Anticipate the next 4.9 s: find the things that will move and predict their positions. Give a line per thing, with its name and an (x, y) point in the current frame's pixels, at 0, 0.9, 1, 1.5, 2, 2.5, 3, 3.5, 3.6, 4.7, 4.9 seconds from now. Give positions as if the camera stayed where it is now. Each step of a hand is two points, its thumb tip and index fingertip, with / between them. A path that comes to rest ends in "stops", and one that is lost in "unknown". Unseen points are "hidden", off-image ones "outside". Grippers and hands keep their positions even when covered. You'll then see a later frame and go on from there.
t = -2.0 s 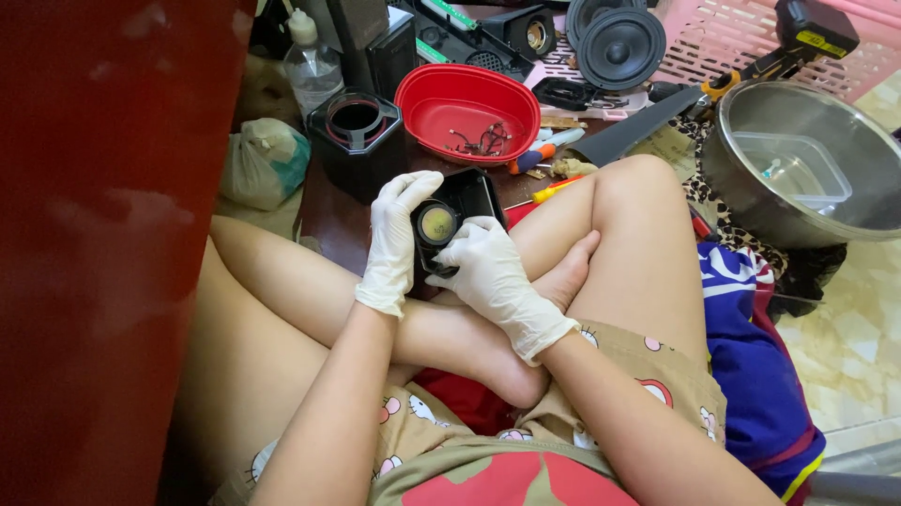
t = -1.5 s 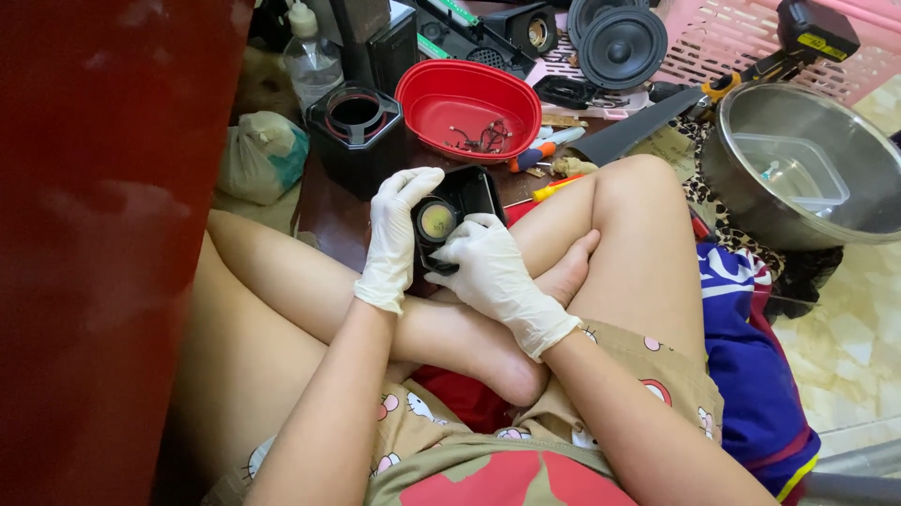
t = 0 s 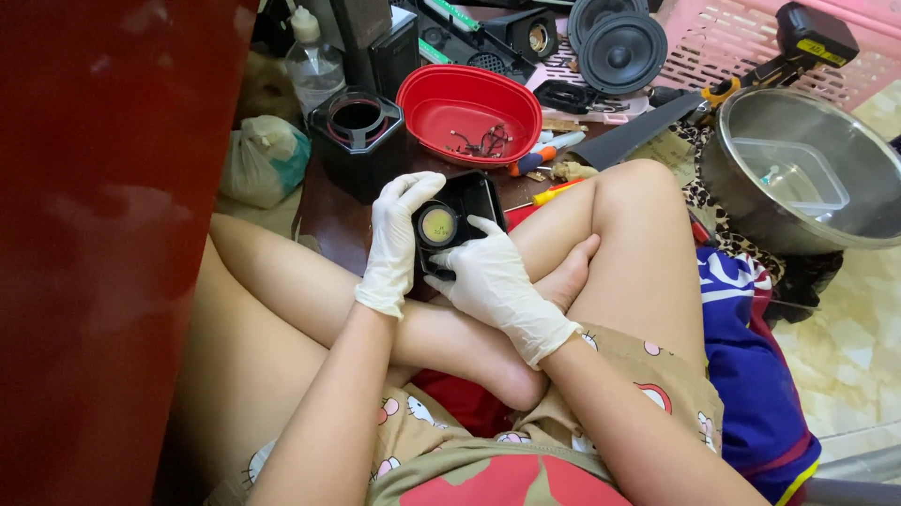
right hand: (434, 277)/(437, 259) (436, 281)/(445, 263) (435, 280)/(445, 262) (433, 283)/(441, 264) (433, 282)/(441, 264) (434, 281)/(445, 262) (433, 282)/(448, 264) (432, 281)/(452, 263) (432, 279)/(451, 265) (414, 269)/(418, 243) (414, 288)/(419, 243)

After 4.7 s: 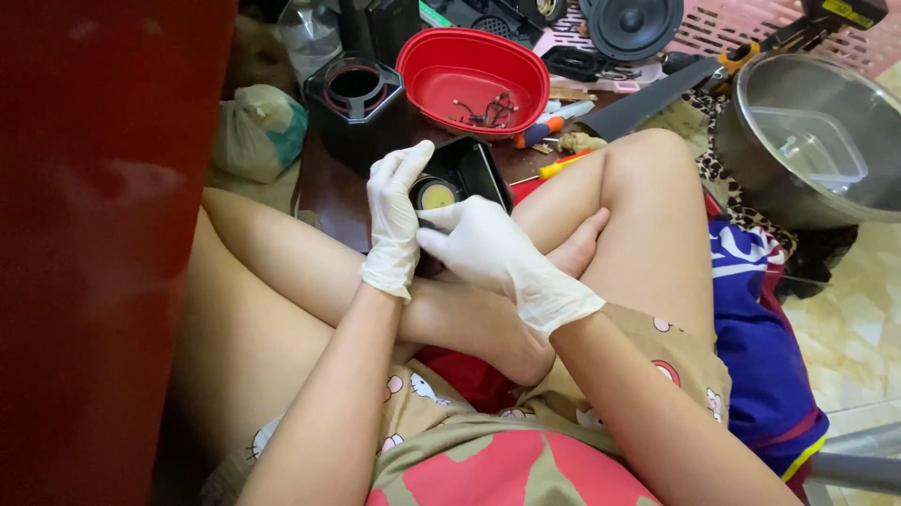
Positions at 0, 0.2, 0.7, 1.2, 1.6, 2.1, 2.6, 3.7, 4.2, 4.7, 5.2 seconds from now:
small round sandpaper disc: (432, 225) (431, 234) (432, 215) (428, 206) hidden hidden hidden hidden hidden hidden (442, 208)
left hand: (430, 146)/(429, 152) (433, 146)/(432, 152) (444, 148)/(439, 143) (442, 146)/(439, 144) (430, 160)/(436, 132) (434, 169)/(449, 141) (435, 186)/(446, 143) (434, 168)/(452, 155) (427, 155)/(444, 141) (426, 153)/(443, 138) (395, 126)/(444, 139)
right hand: (407, 247)/(411, 220) (407, 267)/(413, 221) (431, 225)/(427, 207) (418, 223)/(422, 206) (391, 235)/(410, 199) (394, 243)/(412, 240) (378, 221)/(411, 238) (405, 190)/(411, 210) (392, 197)/(419, 242) (402, 191)/(424, 234) (407, 219)/(422, 203)

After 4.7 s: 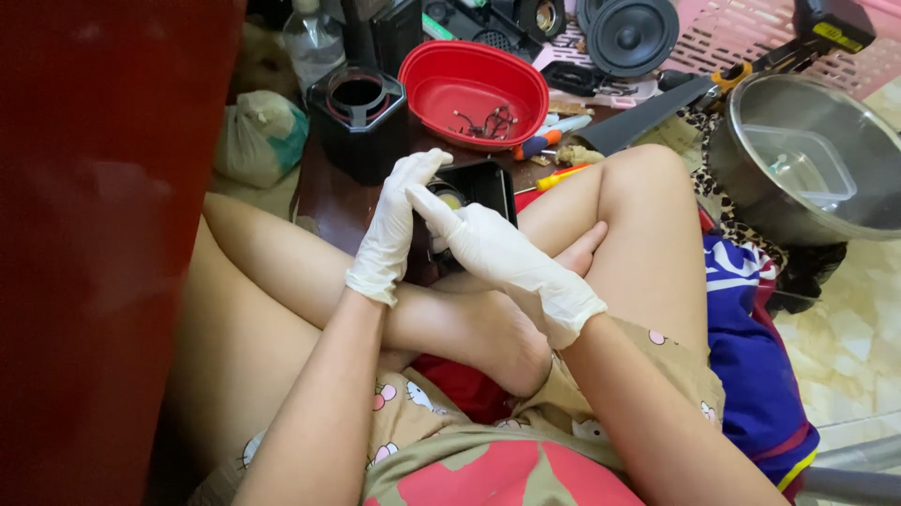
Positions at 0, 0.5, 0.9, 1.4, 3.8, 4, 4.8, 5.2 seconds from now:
small round sandpaper disc: hidden (443, 216) (468, 192) hidden hidden hidden hidden hidden
left hand: (428, 162)/(445, 148) (398, 135)/(446, 149) (399, 140)/(441, 154) (400, 139)/(441, 154) (407, 139)/(439, 152) stops
right hand: (405, 198)/(424, 241) (408, 227)/(423, 211) (465, 201)/(465, 188) (444, 227)/(439, 222) (539, 256)/(510, 230) (479, 319)/(483, 234) (455, 301)/(475, 244) (473, 287)/(512, 227)

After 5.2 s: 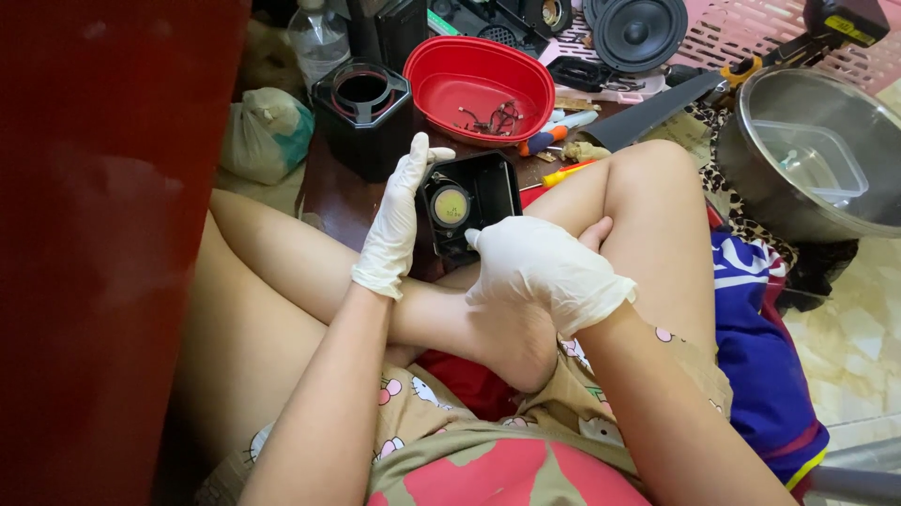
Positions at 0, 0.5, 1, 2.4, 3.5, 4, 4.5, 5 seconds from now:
right hand: (480, 283)/(520, 223) (462, 287)/(484, 250) (457, 289)/(479, 262) (437, 281)/(459, 255) (430, 289)/(469, 259) (438, 289)/(461, 251) (497, 178)/(494, 191) (522, 103)/(461, 140)

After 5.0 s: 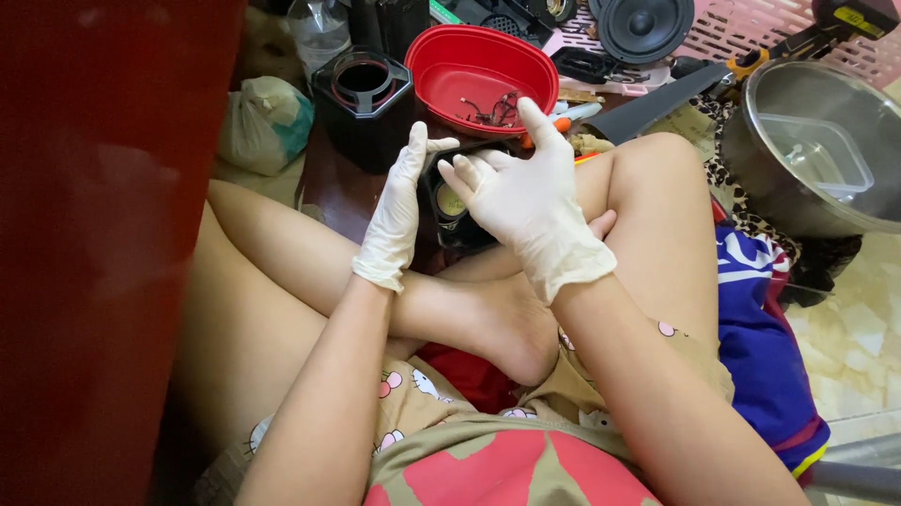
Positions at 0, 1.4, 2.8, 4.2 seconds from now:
right hand: (524, 96)/(462, 134) (503, 100)/(471, 132) (529, 107)/(457, 129) (515, 122)/(462, 142)

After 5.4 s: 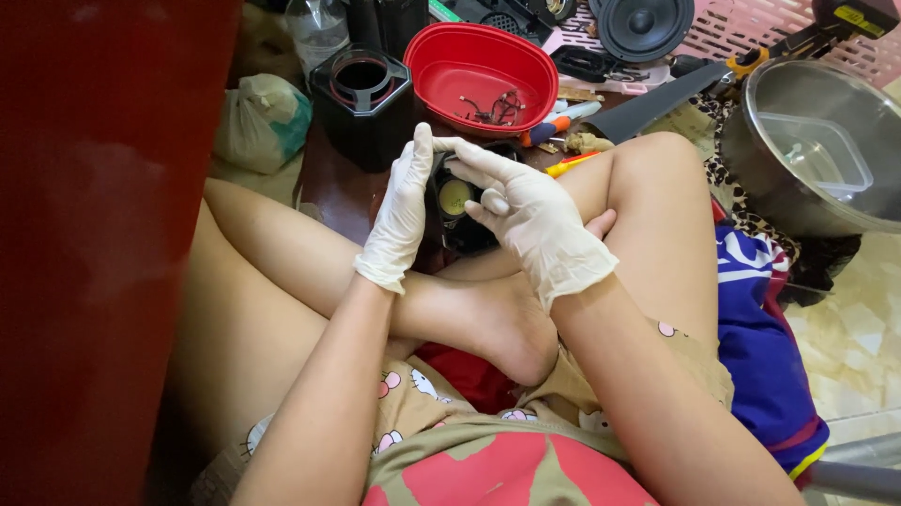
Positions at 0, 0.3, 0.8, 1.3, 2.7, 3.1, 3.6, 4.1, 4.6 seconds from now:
small round sandpaper disc: hidden (493, 143) (474, 147) (469, 152) (471, 156) (453, 162) (498, 152) (536, 180) (528, 188)
left hand: (428, 121)/(466, 133) (413, 128)/(460, 141) (409, 127)/(461, 140) (413, 131)/(453, 140) (432, 146)/(459, 144) (453, 144)/(443, 136) (437, 148)/(461, 145) (427, 145)/(457, 148) (431, 135)/(455, 144)
right hand: (462, 151)/(463, 152) (494, 161)/(497, 150) (474, 169)/(471, 144) (455, 164)/(454, 127) (466, 159)/(463, 146) (450, 167)/(449, 150) (485, 157)/(487, 138) (508, 187)/(530, 171) (502, 192)/(524, 177)

